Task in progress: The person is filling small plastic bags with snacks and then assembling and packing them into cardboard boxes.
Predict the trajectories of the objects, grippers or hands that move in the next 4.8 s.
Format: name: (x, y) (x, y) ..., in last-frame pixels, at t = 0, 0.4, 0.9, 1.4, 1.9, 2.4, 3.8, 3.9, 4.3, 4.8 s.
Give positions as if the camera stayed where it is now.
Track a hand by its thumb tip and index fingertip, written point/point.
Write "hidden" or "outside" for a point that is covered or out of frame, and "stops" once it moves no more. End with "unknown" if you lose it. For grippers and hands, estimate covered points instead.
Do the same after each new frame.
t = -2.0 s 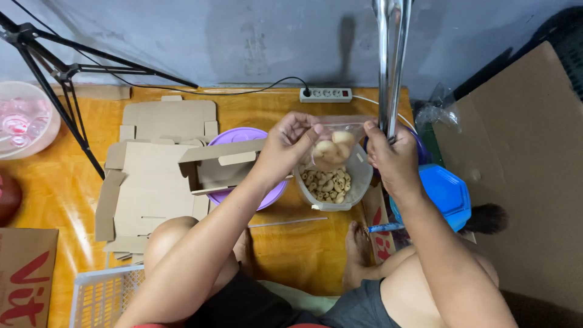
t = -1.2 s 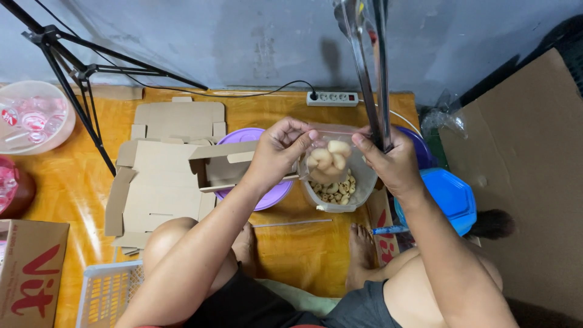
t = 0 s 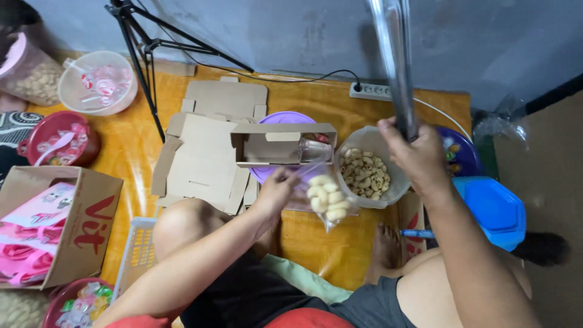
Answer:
clear bag of pale snacks: (326, 197) (276, 156) (280, 153) (281, 153) (271, 158) stops
metal tongs: (397, 64) (408, 66) (414, 65) (422, 69) outside (574, 225) (477, 155) (469, 152) (437, 147) (436, 148)
blue hexagonal lid: (488, 211) (488, 211) (488, 211) (488, 211) (488, 211) (475, 218) (406, 162) (399, 161) (375, 167) (373, 172)
left hand: (309, 180)/(309, 185) (249, 154)/(248, 158) (287, 172)/(285, 161) (294, 170)/(283, 156) (275, 209)/(278, 182) (208, 207)/(214, 206) (221, 261)/(223, 263) (223, 261)/(226, 262) (227, 259)/(229, 259) (230, 258)/(233, 257)
right hand: (383, 124)/(388, 127) (392, 125)/(395, 130) (398, 125)/(400, 133) (403, 121)/(404, 129) (570, 113)/(564, 123) (520, 234)/(535, 253) (441, 176)/(447, 186) (432, 173)/(440, 182) (405, 175)/(414, 179) (406, 178)/(416, 182)

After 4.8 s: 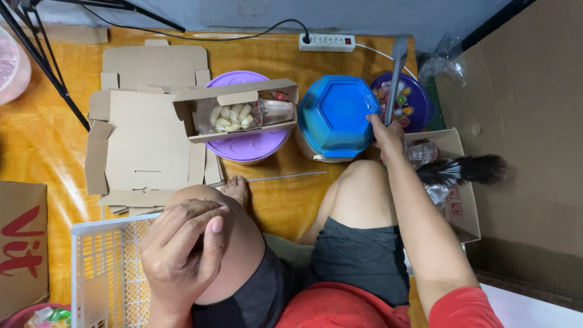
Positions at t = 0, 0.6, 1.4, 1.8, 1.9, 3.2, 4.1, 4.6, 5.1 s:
metal tongs: (395, 82) (427, 130) (493, 95) (461, 102) (449, 104) (434, 126) (493, 155) (466, 155) (474, 157)
cardboard box of water cups: (439, 188) (439, 188) (435, 176) (435, 175) (433, 175) (427, 184) (426, 188) (428, 195) (430, 195)
left hand: (221, 216)/(225, 215) (217, 211)/(222, 208) (255, 226)/(250, 222) (244, 195)/(246, 193) (246, 184)/(253, 179) (182, 196)/(185, 190) (221, 158)/(231, 151) (163, 175)/(178, 158) (202, 145)/(204, 143)
right hand: (371, 116)/(379, 120) (413, 163)/(424, 170) (446, 138)/(453, 139) (424, 139)/(431, 144) (419, 140)/(425, 145) (409, 156)/(415, 159) (474, 179)/(461, 186) (459, 185)/(454, 187) (464, 192)/(462, 189)

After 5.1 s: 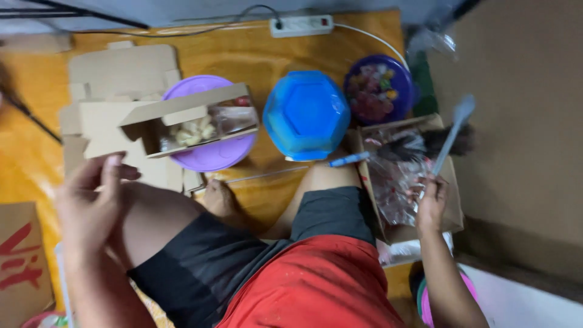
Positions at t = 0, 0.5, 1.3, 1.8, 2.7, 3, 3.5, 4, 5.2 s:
metal tongs: (452, 137) (434, 189) (407, 185) stops
small folded cardboard box: (193, 122) (193, 122) (193, 122) (193, 122) (193, 122) (193, 122) (193, 122) (197, 108) (276, 92)
empty clear zip bag: hidden hidden hidden hidden (451, 243) (481, 199) (248, 174) (133, 131) (212, 129)
left hand: (116, 162)/(121, 158) (156, 163)/(155, 154) (159, 155)/(160, 154) (162, 152)/(162, 153) (164, 154)/(163, 147) (181, 153)/(179, 142) (241, 174)/(246, 166) (100, 133)/(108, 132) (186, 109)/(196, 119)
right hand: (431, 179)/(431, 175) (424, 222)/(418, 220) (464, 223)/(466, 219) (392, 242)/(393, 237) (445, 248)/(451, 241) (495, 214)/(497, 206) (264, 167)/(266, 156) (246, 116)/(258, 108) (326, 121)/(338, 111)

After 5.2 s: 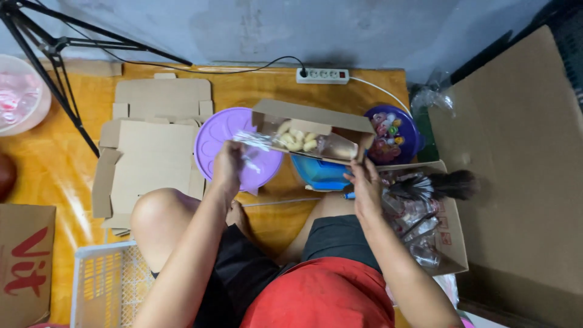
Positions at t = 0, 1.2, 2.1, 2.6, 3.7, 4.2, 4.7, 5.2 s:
small folded cardboard box: (312, 133) (338, 121) stops
empty clear zip bag: (256, 159) (307, 167) (289, 169) (271, 137) (230, 111) (215, 99) (223, 112) (235, 120)
round purple lid: (238, 149) (238, 149) (238, 149) (238, 149) (249, 142) (227, 164) (280, 186) (278, 182)
left hand: (237, 140)/(245, 149) (294, 158)/(298, 161) (288, 167)/(281, 160) (272, 132)/(262, 125) (209, 102)/(216, 106) (191, 92)/(199, 85) (201, 99)/(208, 97) (218, 108)/(220, 111)
right hand: (353, 160)/(362, 153) (393, 166)/(392, 162) (291, 171)/(294, 168) (270, 137)/(274, 133) (272, 164)/(280, 164) (266, 162)/(271, 158) (278, 183)/(268, 181) (277, 184)/(277, 162)

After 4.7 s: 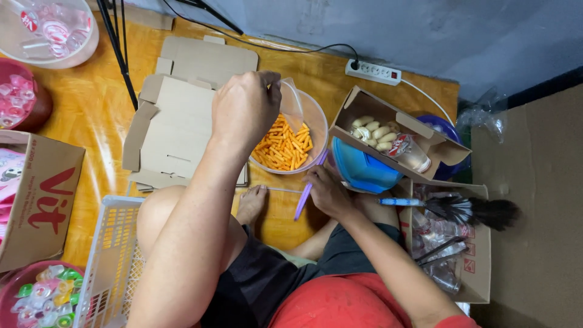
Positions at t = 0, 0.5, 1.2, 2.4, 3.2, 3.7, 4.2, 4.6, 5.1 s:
metal tongs: (441, 251) (441, 251) (447, 257) (304, 156) (292, 136) (292, 137) (295, 140) (289, 139) (294, 141)
empty clear zip bag: (291, 103) (297, 113) (298, 121) (274, 101) (273, 103) stops
left hand: (274, 86)/(279, 84) (285, 97)/(284, 101) (284, 104)/(284, 97) (252, 77)/(249, 71) (252, 78)/(251, 75) (253, 80)/(252, 77) stops
right hand: (312, 184)/(304, 180) (312, 185)/(319, 163) (419, 252)/(449, 263) (330, 191)/(328, 165) (310, 151)/(309, 138) (307, 156)/(309, 142) (307, 159)/(312, 146) (301, 158)/(306, 149) (304, 159)/(307, 147)

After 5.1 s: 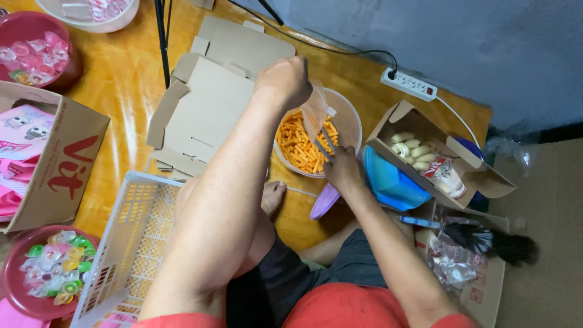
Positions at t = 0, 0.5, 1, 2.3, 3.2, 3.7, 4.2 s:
metal tongs: (324, 146) (328, 136) (328, 138) (359, 161) (363, 157) (352, 167) (307, 158)
empty clear zip bag: (314, 109) (315, 108) (313, 110) (309, 113) (325, 114) (303, 95) (310, 101)
left hand: (295, 82)/(297, 80) (294, 83)/(296, 80) (293, 83)/(294, 81) (293, 90)/(296, 84) (323, 100)/(328, 92) (281, 69)/(288, 64) (292, 77)/(295, 71)
right hand: (330, 165)/(335, 153) (338, 158)/(341, 146) (336, 160)/(342, 142) (379, 217)/(384, 190) (377, 198)/(384, 173) (374, 203)/(377, 177) (324, 177)/(324, 160)

